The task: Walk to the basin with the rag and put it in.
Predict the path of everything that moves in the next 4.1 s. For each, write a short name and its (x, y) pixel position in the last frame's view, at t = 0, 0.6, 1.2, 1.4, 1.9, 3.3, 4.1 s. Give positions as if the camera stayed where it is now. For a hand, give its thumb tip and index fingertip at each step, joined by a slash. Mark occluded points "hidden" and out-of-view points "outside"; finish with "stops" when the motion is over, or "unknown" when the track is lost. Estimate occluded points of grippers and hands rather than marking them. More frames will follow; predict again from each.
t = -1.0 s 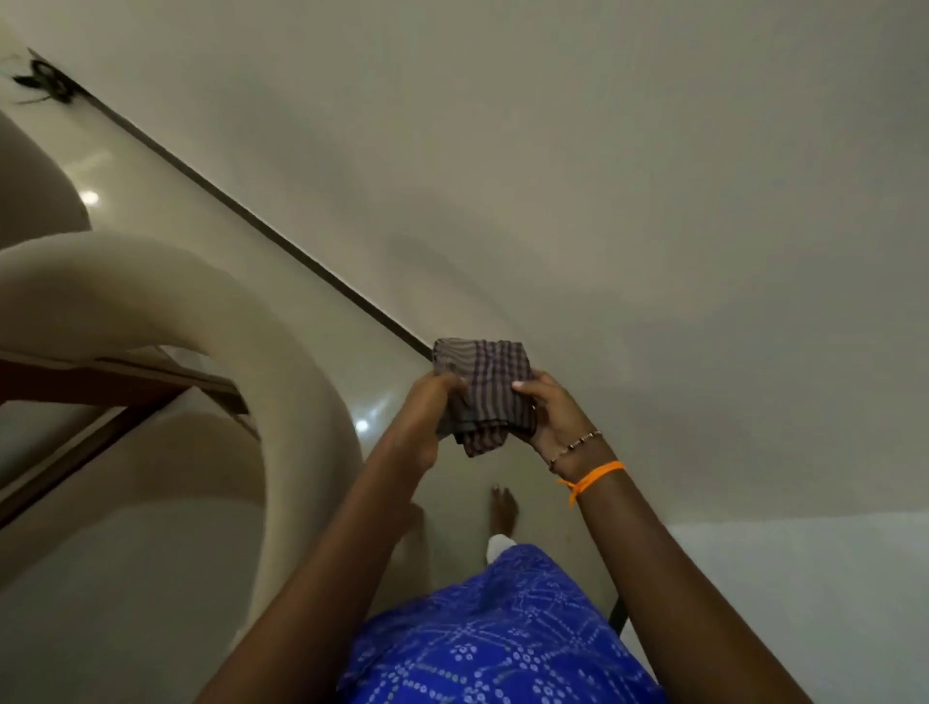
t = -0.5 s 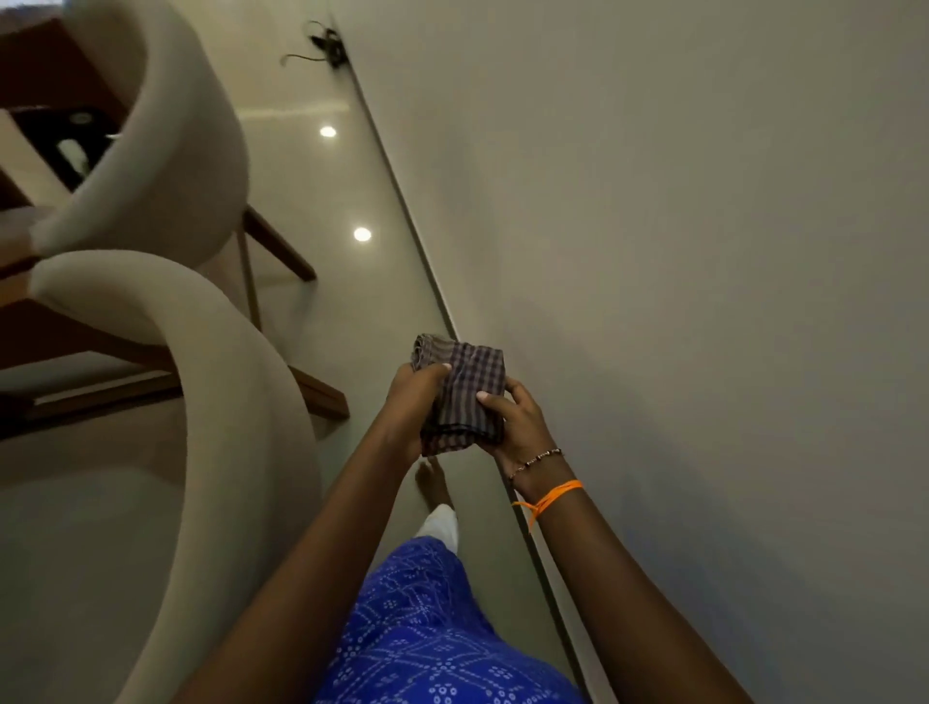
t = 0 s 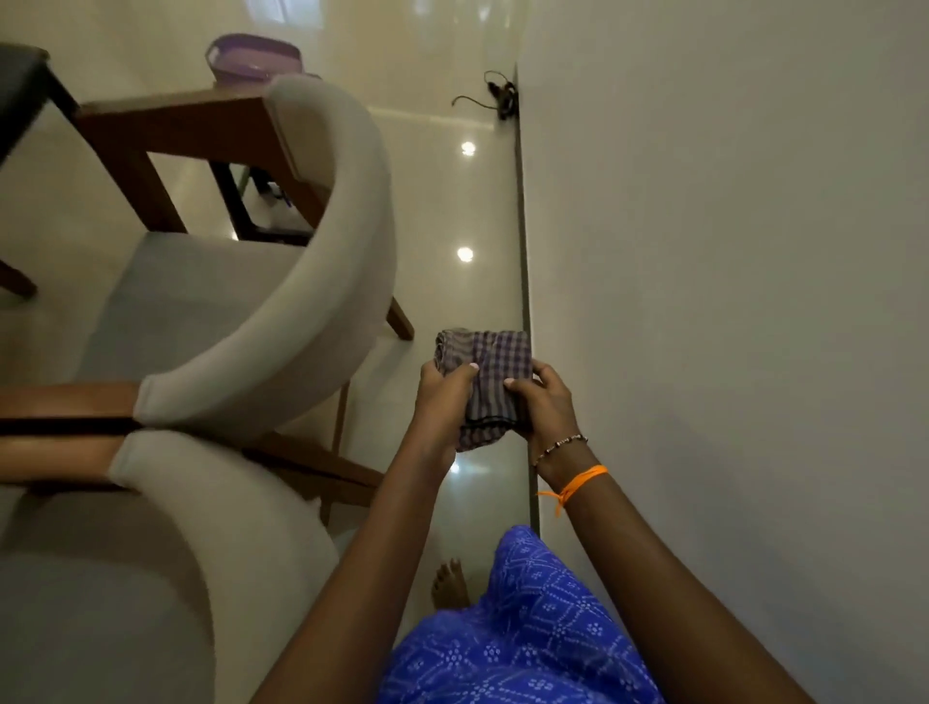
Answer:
folded checkered rag: (485, 383) (470, 127) outside outside outside outside (222, 30)
left hand: (470, 363)/(455, 355) (459, 100)/(447, 104) outside outside outside outside (217, 9)/(225, 23)
right hand: (505, 385)/(509, 362) (485, 130)/(483, 123) outside outside outside outside (212, 40)/(227, 55)

